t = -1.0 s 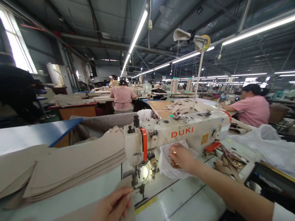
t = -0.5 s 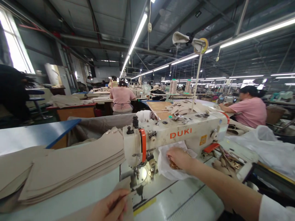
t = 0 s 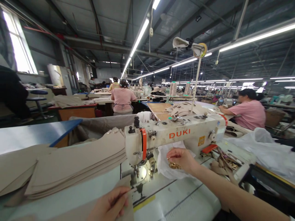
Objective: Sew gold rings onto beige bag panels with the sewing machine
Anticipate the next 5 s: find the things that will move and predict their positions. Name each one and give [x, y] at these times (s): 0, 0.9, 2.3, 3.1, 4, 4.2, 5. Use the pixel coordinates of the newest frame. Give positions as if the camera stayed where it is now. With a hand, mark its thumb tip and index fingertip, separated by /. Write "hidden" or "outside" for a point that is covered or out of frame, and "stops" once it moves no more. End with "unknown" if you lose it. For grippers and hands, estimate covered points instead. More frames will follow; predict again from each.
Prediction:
small beige fabric tab: [129, 192] [125, 197] [125, 193] [128, 205] [129, 198] stops
small gold ring: [168, 158] [131, 191] [129, 196] [130, 204] [132, 198] stops
left hand: [131, 195]/[130, 199] [124, 199]/[125, 204] [123, 188]/[126, 194] [129, 210]/[124, 210] [132, 199]/[125, 197] [131, 198]/[122, 200] [131, 198]/[132, 204]
right hand: [165, 159]/[166, 159] [129, 196]/[129, 191] [129, 194]/[132, 195] [124, 213]/[131, 208] [134, 200]/[135, 202] [132, 199]/[133, 199] [133, 196]/[131, 201]

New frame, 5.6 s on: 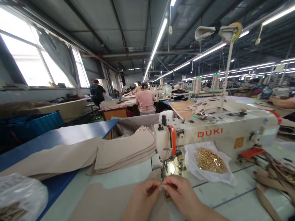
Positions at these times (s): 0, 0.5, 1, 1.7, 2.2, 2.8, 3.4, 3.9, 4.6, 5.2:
beige bag panel: [118, 205] [118, 205] [118, 205] [118, 205] [118, 205] outside [122, 218] [121, 219] [124, 209] [130, 195]
small beige fabric tab: [162, 186] [176, 186] [164, 185] [167, 184] [168, 190] [167, 191] [167, 189] [167, 187] [167, 177] [167, 168]
small gold ring: [164, 186] [178, 187] [167, 185] [169, 184] hidden hidden hidden hidden hidden hidden
left hand: [162, 187]/[163, 194] [152, 190]/[154, 179] [159, 193]/[160, 182] [166, 189]/[168, 195] [164, 189]/[167, 195] [165, 188]/[167, 195] [167, 186]/[168, 192] [168, 188]/[170, 193] [166, 183]/[170, 181] [166, 172]/[171, 171]
right hand: [166, 187]/[163, 192] [177, 189]/[178, 191] [163, 187]/[166, 189] [167, 188]/[168, 191] [184, 218]/[178, 213] [171, 213]/[172, 214] [170, 213]/[171, 214] [171, 208]/[169, 203] [171, 192]/[170, 191] [172, 181]/[170, 180]

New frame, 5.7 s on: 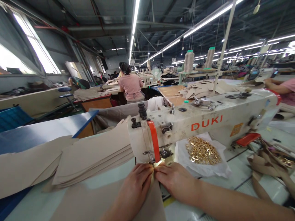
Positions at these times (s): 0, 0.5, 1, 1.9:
beige bag panel: [106, 204] [102, 218] [105, 212] [107, 210]
left hand: [152, 174]/[158, 171] [151, 179]/[157, 172] [150, 180]/[156, 172] [150, 175]/[155, 168]
right hand: [159, 182]/[156, 181] [158, 192]/[157, 190] [158, 192]/[159, 191] [159, 187]/[156, 186]

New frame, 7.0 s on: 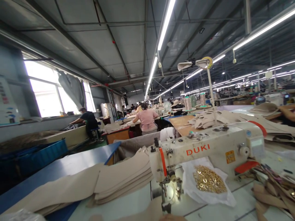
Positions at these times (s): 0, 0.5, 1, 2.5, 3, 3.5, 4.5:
beige bag panel: [134, 216] outside outside outside stops
small beige fabric tab: hidden hidden hidden [156, 196] [158, 202] [162, 209] [161, 207]
small gold ring: hidden hidden hidden [194, 171] [188, 184] [168, 202] [163, 207]

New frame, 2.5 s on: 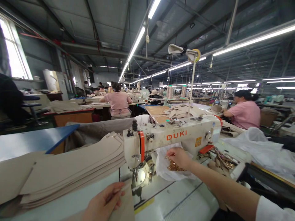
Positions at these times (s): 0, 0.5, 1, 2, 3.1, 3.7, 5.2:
small beige fabric tab: [124, 186] [127, 191] [131, 198] [130, 196] [131, 197] [124, 202] [130, 199]
small gold ring: [166, 156] [162, 168] [140, 189] [134, 196] [134, 196] [129, 201] [133, 198]
left hand: [122, 191]/[125, 186] [124, 195]/[127, 200] [128, 201]/[129, 205] [130, 198]/[130, 202] [132, 196]/[129, 201] [125, 192]/[125, 200] [128, 204]/[124, 207]
right hand: [169, 157]/[166, 158] [163, 170]/[163, 169] [140, 190]/[141, 191] [134, 194]/[133, 195] [136, 191]/[135, 192] [126, 201]/[132, 199] [137, 202]/[135, 202]

